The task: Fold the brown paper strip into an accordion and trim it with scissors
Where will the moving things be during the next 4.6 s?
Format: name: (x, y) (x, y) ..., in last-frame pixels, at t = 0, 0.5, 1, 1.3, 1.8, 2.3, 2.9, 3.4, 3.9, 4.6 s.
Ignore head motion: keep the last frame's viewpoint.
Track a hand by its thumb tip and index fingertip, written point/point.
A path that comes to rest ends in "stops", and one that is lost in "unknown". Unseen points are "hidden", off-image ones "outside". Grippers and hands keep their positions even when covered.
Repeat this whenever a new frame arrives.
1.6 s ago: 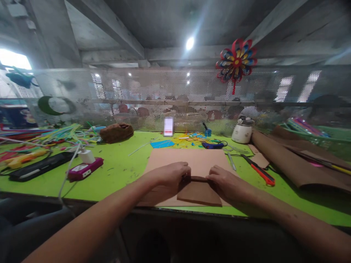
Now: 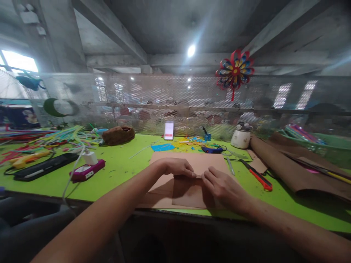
brown paper strip: (189, 191) (189, 193) (196, 189) (198, 188) (200, 185) (200, 184) (202, 180) (204, 182) (206, 179) (204, 173)
left hand: (199, 179)/(193, 182) (196, 180)/(193, 183) (196, 176)/(197, 178) (196, 175)/(199, 175) (196, 173)/(199, 174) (196, 174)/(200, 173) (192, 175)/(191, 180) (193, 179)/(192, 183) (195, 174)/(190, 180) (192, 171)/(187, 176)
right hand: (209, 185)/(205, 185) (205, 184)/(202, 183) (199, 171)/(201, 179) (201, 171)/(202, 177) (203, 169)/(203, 173) (205, 168)/(200, 171) (206, 165)/(203, 170) (206, 167)/(207, 170) (211, 162)/(209, 167) (209, 170)/(200, 158)

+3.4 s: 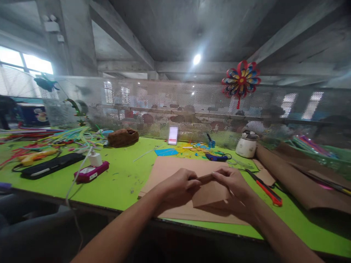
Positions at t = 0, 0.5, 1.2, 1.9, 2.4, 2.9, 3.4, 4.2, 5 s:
brown paper strip: (210, 191) (212, 188) (211, 182) (205, 174) (203, 198) (202, 203) (203, 200) (201, 201) (201, 204)
left hand: (199, 187)/(197, 191) (201, 182)/(195, 188) (198, 179)/(193, 183) (200, 184)/(206, 190) (199, 181)/(197, 183) (201, 190)/(197, 190) (195, 188)/(197, 191) (195, 193)/(196, 197) (213, 186)/(204, 195)
right hand: (212, 175)/(213, 179) (218, 170)/(216, 176) (216, 179)/(206, 166) (213, 181)/(205, 182) (203, 188)/(210, 191) (202, 190)/(204, 191) (213, 194)/(213, 194) (215, 196)/(215, 200) (220, 198)/(212, 192)

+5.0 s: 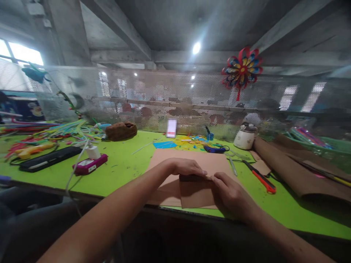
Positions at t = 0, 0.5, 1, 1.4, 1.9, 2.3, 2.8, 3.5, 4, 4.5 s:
brown paper strip: (197, 192) (202, 196) (195, 188) (196, 191) (198, 187) (198, 187) (198, 187) (200, 186) (200, 183) (202, 173)
left hand: (209, 176)/(200, 184) (208, 182)/(201, 188) (200, 177)/(198, 180) (200, 180)/(198, 182) (198, 176)/(194, 181) (199, 176)/(193, 183) (199, 178)/(194, 184) (194, 174)/(190, 179) (194, 170)/(186, 175) (192, 164)/(187, 169)
right hand: (216, 186)/(209, 181) (217, 183)/(209, 177) (199, 173)/(206, 182) (201, 180)/(205, 186) (204, 177)/(209, 182) (206, 177)/(210, 182) (202, 181)/(204, 185) (206, 178)/(206, 183) (205, 175)/(211, 180) (215, 161)/(205, 157)

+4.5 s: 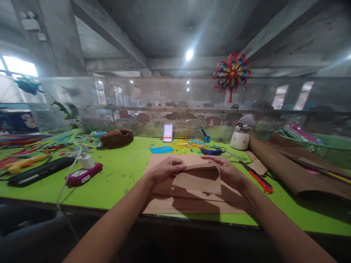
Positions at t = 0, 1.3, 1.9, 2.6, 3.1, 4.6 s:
brown paper strip: (197, 178) (193, 193) (197, 191) (197, 190) (196, 190) (190, 184)
left hand: (187, 169)/(183, 174) (191, 184)/(188, 188) (191, 183)/(191, 185) (184, 187)/(189, 187) (183, 186)/(187, 189) (192, 176)/(187, 183)
right hand: (209, 165)/(200, 161) (193, 184)/(194, 187) (203, 185)/(203, 189) (209, 185)/(209, 190) (212, 190)/(212, 194) (204, 170)/(200, 169)

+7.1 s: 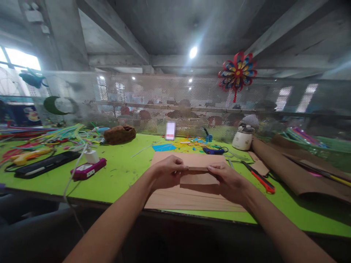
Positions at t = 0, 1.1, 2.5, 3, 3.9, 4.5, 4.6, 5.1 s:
brown paper strip: (198, 175) (205, 164) (197, 185) (196, 187) (194, 185) stops
left hand: (189, 169)/(181, 173) (189, 162)/(189, 164) (194, 178)/(196, 179) (194, 181)/(193, 181) (186, 180)/(191, 179) (191, 180)/(187, 181) (192, 180)/(188, 181) (182, 186)/(186, 185)
right hand: (208, 169)/(214, 177) (220, 154)/(210, 163) (198, 179)/(203, 185) (198, 181)/(197, 184) (201, 180)/(200, 185) (200, 182)/(203, 185) (199, 181)/(203, 184) (206, 185)/(207, 186)

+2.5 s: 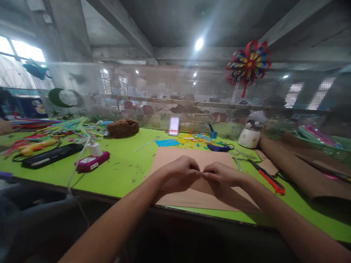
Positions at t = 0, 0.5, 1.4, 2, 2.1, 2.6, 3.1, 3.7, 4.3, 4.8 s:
brown paper strip: (201, 182) (200, 184) (198, 182) (199, 184) (199, 184) (198, 182) (199, 182) (198, 183) (197, 182) (196, 175)
left hand: (198, 175)/(200, 175) (198, 178)/(197, 177) (190, 176)/(195, 176) (195, 177)/(191, 177) (196, 177)/(191, 177) (186, 182)/(190, 181) (186, 179)/(189, 180) (187, 179)/(188, 181) (187, 182)/(189, 184) (208, 171)/(195, 175)
right hand: (203, 176)/(208, 182) (203, 178)/(201, 181) (205, 177)/(204, 182) (204, 179)/(208, 182) (203, 178)/(208, 181) (211, 183)/(212, 184) (213, 184)/(212, 184) (214, 183)/(212, 184) (212, 186)/(210, 188) (216, 183)/(215, 188)

